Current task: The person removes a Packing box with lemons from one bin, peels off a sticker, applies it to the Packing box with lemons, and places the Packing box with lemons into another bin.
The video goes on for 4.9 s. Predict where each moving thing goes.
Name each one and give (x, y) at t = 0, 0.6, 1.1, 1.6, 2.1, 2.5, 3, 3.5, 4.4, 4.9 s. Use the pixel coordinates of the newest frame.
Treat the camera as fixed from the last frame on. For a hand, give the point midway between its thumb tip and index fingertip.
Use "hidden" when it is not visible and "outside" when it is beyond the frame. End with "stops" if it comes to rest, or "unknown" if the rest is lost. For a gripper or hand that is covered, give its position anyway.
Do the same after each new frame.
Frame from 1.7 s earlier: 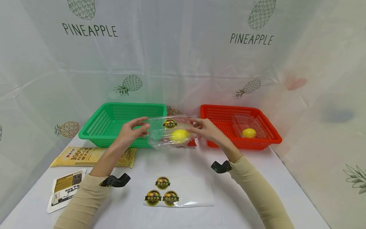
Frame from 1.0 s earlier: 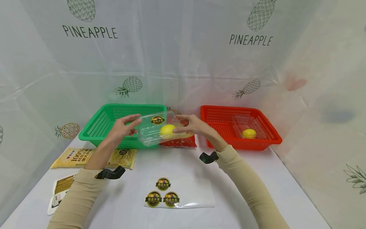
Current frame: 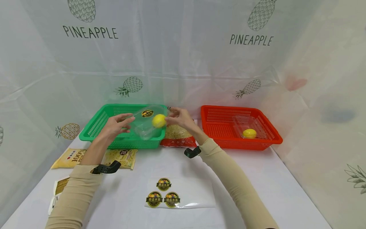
left hand: (131, 116) (130, 116) (131, 119) (133, 125) (134, 127) (134, 129) (135, 131) (135, 132) (163, 123) (194, 124)
right hand: (167, 113) (160, 109) (157, 113) (154, 118) (152, 120) (152, 124) (152, 126) (153, 121) (201, 118) (239, 119)

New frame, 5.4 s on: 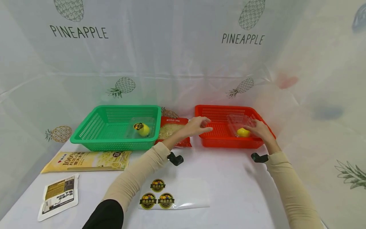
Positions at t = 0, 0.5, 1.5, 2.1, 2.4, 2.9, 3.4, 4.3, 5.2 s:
clear plastic box with lemon: (242, 127) (241, 126) (227, 127) (225, 127) (224, 127) (226, 125) (228, 119) (217, 119) (204, 124)
left hand: (213, 126) (223, 129) (220, 131) (221, 132) (222, 131) (222, 127) (222, 118) (209, 115) (193, 121)
right hand: (251, 123) (251, 127) (239, 127) (237, 127) (237, 127) (238, 124) (240, 118) (232, 116) (219, 118)

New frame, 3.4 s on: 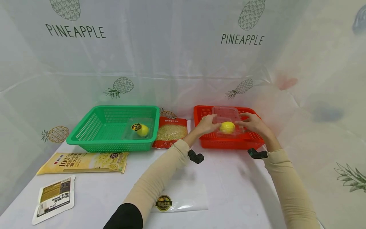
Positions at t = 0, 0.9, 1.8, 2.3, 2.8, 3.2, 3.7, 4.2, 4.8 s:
clear plastic box with lemon: (227, 121) (216, 121) (204, 125) (199, 132) (191, 137) (189, 140) (184, 143) (180, 149) (180, 156)
left hand: (221, 119) (207, 117) (192, 122) (185, 130) (176, 134) (172, 138) (167, 142) (159, 142) (161, 145)
right hand: (239, 119) (231, 117) (218, 119) (213, 119) (207, 124) (206, 127) (204, 134) (203, 145) (203, 153)

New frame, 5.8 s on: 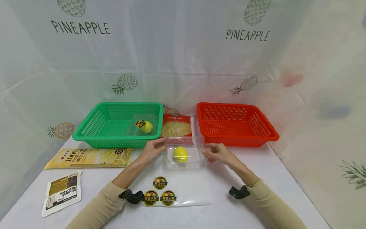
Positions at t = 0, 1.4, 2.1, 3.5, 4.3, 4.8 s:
left hand: (167, 143) (154, 169) (154, 183) (154, 190) (158, 188) (160, 175)
right hand: (204, 151) (177, 174) (160, 187) (162, 185) (159, 183) (160, 173)

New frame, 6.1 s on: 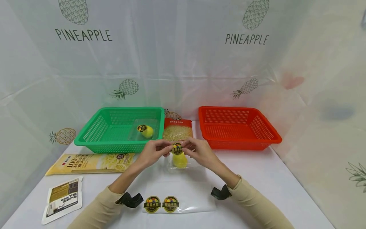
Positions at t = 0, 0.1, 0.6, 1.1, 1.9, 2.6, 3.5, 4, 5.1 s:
round black and gold sticker: (177, 149) (177, 147) (180, 147) (183, 149) (185, 150) (186, 150) (187, 150) (187, 150) (183, 152)
left hand: (172, 148) (173, 146) (176, 148) (179, 150) (183, 150) (184, 150) (184, 151) (184, 152) (180, 149)
right hand: (182, 151) (182, 150) (184, 149) (187, 150) (189, 151) (190, 151) (190, 151) (191, 152) (189, 149)

